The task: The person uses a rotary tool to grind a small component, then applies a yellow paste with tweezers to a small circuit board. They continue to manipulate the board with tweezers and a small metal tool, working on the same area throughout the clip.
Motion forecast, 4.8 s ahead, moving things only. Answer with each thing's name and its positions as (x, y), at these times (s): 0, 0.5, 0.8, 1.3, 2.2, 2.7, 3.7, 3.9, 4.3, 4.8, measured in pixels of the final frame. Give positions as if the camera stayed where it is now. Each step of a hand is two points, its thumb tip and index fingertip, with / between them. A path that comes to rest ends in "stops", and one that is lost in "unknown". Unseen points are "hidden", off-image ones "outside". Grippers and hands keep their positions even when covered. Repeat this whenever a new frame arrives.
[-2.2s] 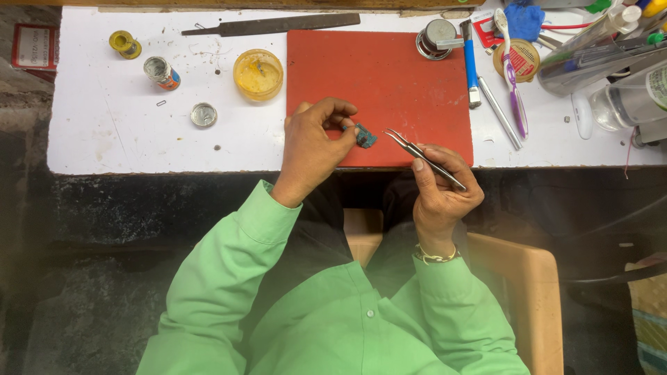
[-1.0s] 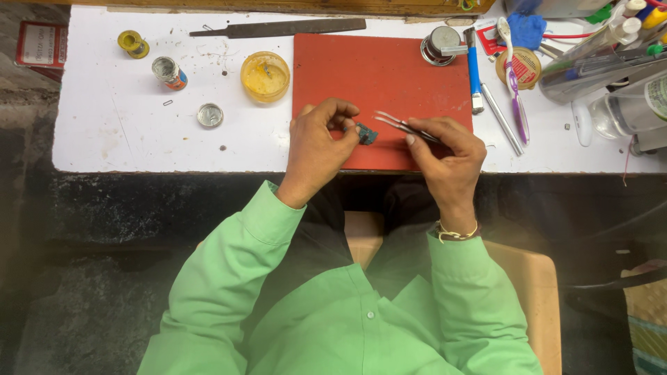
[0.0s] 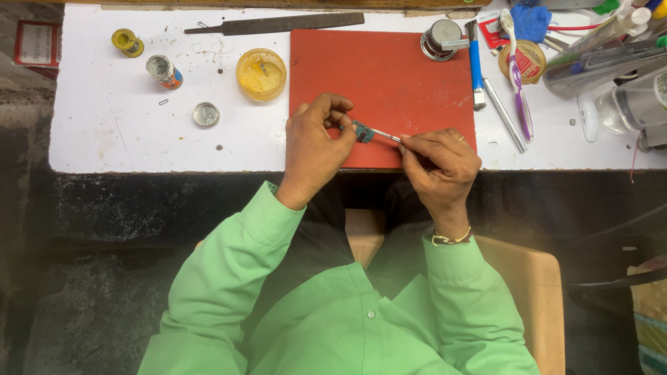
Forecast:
curved metal tweezers: (398, 140) (398, 140) (398, 140) (397, 138) (413, 113) (408, 114) (414, 115) (410, 117) (406, 117) (395, 133)
left hand: (350, 124)/(349, 110) (350, 124)/(349, 110) (350, 124)/(349, 109) (349, 125)/(348, 110) (348, 120)/(347, 100) (349, 121)/(345, 100) (366, 127)/(366, 115) (363, 123)/(364, 107) (357, 118)/(362, 108) (359, 117)/(363, 109)

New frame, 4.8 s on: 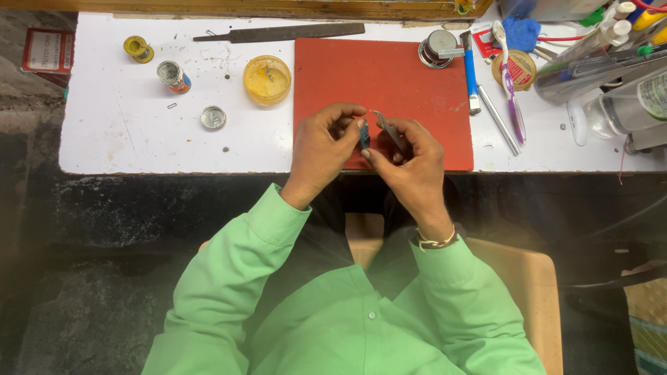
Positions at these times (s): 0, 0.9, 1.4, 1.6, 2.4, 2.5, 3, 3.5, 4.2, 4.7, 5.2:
small blue-green circuit board: (365, 135) (376, 130) (372, 124) (370, 121) (362, 118) stops
curved metal tweezers: (395, 136) (407, 128) (409, 123) (404, 118) (400, 118) stops
left hand: (361, 122)/(364, 114) (370, 128)/(369, 112) (366, 128)/(367, 104) (363, 125)/(365, 97) (355, 120)/(360, 91) (355, 121)/(360, 92) (359, 126)/(361, 99) stops
right hand: (368, 151)/(381, 128) (385, 133)/(395, 120) (391, 128)/(397, 117) (401, 121)/(396, 116) (397, 115)/(392, 103) (396, 115)/(391, 103) (393, 117)/(388, 106) (402, 118)/(401, 109) stops

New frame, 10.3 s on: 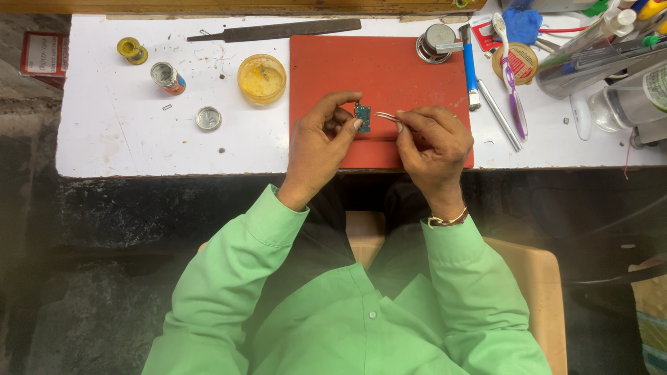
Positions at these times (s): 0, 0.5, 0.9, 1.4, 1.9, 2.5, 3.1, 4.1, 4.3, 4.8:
curved metal tweezers: (401, 121) (395, 124) (393, 124) (393, 124) (394, 124) (426, 105) (436, 110) (443, 115) stops
left hand: (360, 122)/(360, 96) (359, 121)/(355, 93) (360, 121)/(355, 94) (360, 121)/(356, 94) (358, 121)/(356, 94) (360, 121)/(357, 95) (363, 120)/(357, 94) (356, 113)/(356, 111) stops
right hand: (402, 120)/(399, 113) (397, 123)/(395, 117) (393, 124)/(392, 120) (393, 123)/(393, 119) (395, 124)/(393, 119) (418, 102)/(420, 93) (429, 104)/(435, 93) (373, 119)/(372, 108) stops

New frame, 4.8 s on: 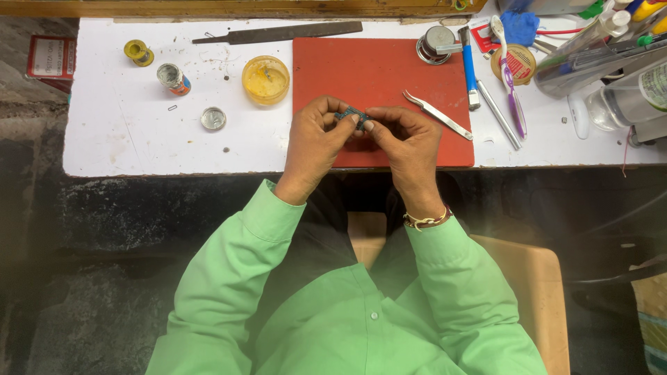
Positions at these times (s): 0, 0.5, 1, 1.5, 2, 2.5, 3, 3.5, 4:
small blue-green circuit board: (353, 117) (353, 117) (358, 118) (357, 119) (357, 119) (361, 119) (394, 131) (441, 169) (418, 182)
left hand: (354, 114)/(353, 115) (354, 115)/(353, 116) (351, 112)/(354, 114) (349, 112)/(353, 116) (347, 110)/(352, 116) (348, 114)/(354, 116) (377, 139)/(388, 143) (382, 160)/(378, 143) (376, 170)/(371, 147)
right hand: (369, 122)/(369, 112) (368, 123)/(369, 113) (371, 121)/(370, 111) (371, 122)/(370, 112) (372, 123)/(373, 112) (375, 121)/(379, 111) (408, 141)/(410, 133) (452, 163)/(452, 160) (425, 169)/(427, 163)

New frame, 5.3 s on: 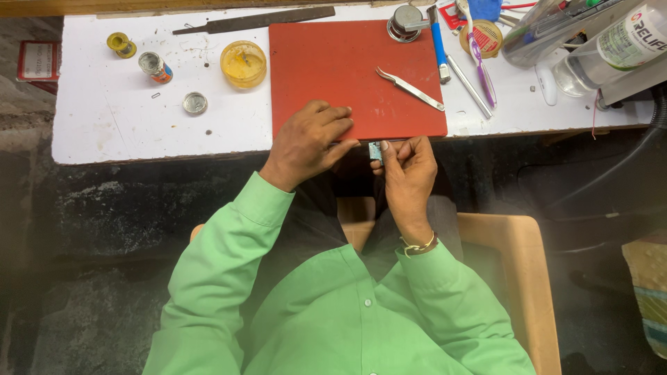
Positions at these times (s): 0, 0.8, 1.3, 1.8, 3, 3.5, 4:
black hot air gun with hose: (654, 133) (654, 133) (654, 133) (654, 133) outside (277, 316) (237, 253)
left hand: (353, 144)/(348, 125) (352, 145)/(348, 125) (350, 138)/(345, 124) (318, 112)/(304, 108) (457, 224)/(457, 166) unknown
right hand: (385, 140)/(399, 154) (384, 151)/(404, 150) (457, 138)/(472, 140) unknown

